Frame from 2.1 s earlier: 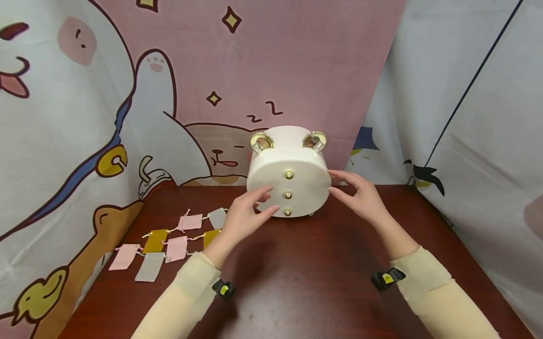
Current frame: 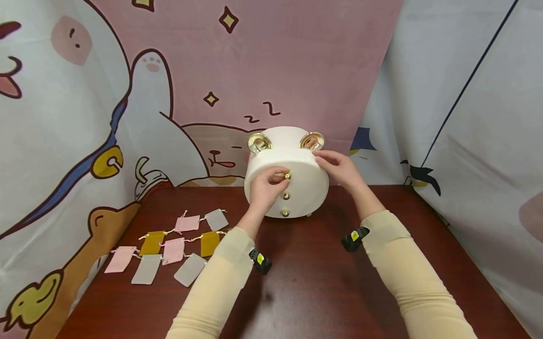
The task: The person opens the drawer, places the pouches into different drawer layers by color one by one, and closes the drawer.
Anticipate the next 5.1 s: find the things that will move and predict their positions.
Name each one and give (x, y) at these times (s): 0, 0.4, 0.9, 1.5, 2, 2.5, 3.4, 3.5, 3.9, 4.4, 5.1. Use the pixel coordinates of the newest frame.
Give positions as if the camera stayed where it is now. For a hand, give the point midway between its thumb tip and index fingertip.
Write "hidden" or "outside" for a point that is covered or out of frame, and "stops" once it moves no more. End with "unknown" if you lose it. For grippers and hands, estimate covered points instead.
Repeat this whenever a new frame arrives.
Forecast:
cream drawer with gold knob: (289, 172) (289, 176) (289, 188) (290, 201) (290, 208) stops
left hand: (295, 176) (295, 183) (297, 195) (299, 211) (300, 219) (299, 224) (272, 231) (266, 232) (238, 229) (221, 213) (218, 208)

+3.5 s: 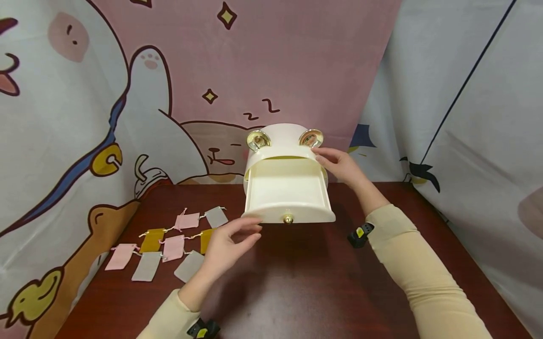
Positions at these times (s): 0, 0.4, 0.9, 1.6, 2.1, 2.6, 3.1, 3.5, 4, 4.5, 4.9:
left hand: (265, 230) (237, 227) (220, 211) (217, 206) (217, 209) (218, 213) (218, 213) (217, 214) (215, 213) (215, 204) (216, 200)

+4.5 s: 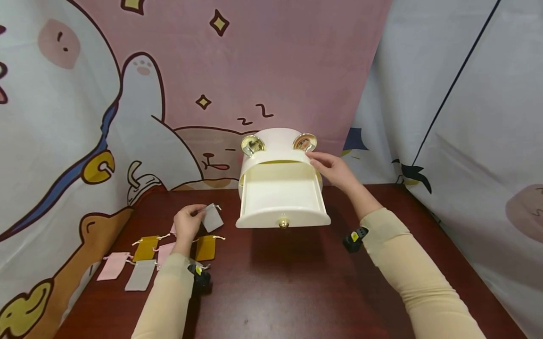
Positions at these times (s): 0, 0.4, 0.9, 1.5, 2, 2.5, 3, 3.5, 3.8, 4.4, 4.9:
gray drawstring pouch: (211, 218) (212, 214) (215, 204) (222, 185) (249, 185) (279, 185) (298, 188) (295, 186) (288, 195) stops
left hand: (210, 209) (210, 205) (213, 192) (219, 171) (248, 169) (280, 167) (301, 169) (302, 167) (296, 164) (280, 177) (260, 190)

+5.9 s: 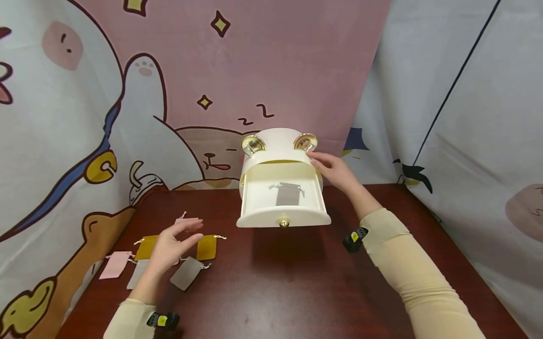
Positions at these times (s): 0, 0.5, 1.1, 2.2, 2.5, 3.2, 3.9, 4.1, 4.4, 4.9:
gray drawstring pouch: (187, 273) (187, 273) (187, 273) (187, 273) (187, 272) (190, 262) (201, 245) (204, 239) (206, 228) (209, 210)
left hand: (207, 229) (203, 249) (202, 259) (200, 261) (198, 260) (195, 250) (203, 234) (206, 229) (207, 217) (209, 197)

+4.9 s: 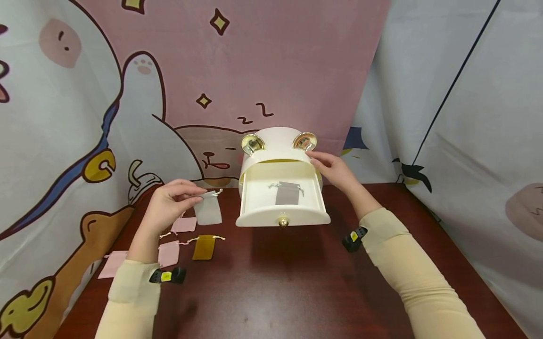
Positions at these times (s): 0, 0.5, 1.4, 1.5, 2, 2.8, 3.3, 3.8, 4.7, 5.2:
gray drawstring pouch: (208, 209) (221, 193) (259, 176) (263, 179) (266, 188) (260, 193) stops
left hand: (208, 196) (223, 179) (263, 162) (267, 164) (272, 173) (257, 179) (237, 192) (206, 210) (154, 238) (146, 257)

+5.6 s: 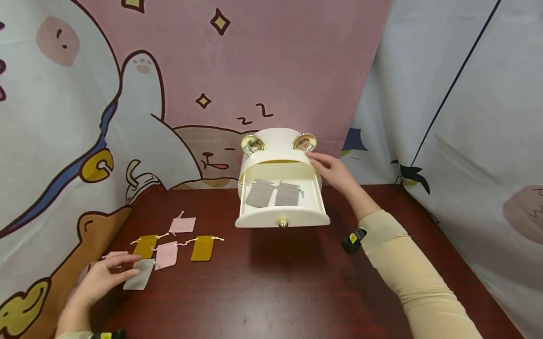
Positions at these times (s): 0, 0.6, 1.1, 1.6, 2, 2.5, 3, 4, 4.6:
gray drawstring pouch: (140, 276) (140, 276) (140, 276) (141, 275) (142, 275) (144, 272) (143, 264) (181, 243) (207, 227)
left hand: (144, 265) (149, 261) (151, 264) (150, 263) (149, 263) (145, 260) (142, 250) (182, 230) (207, 211)

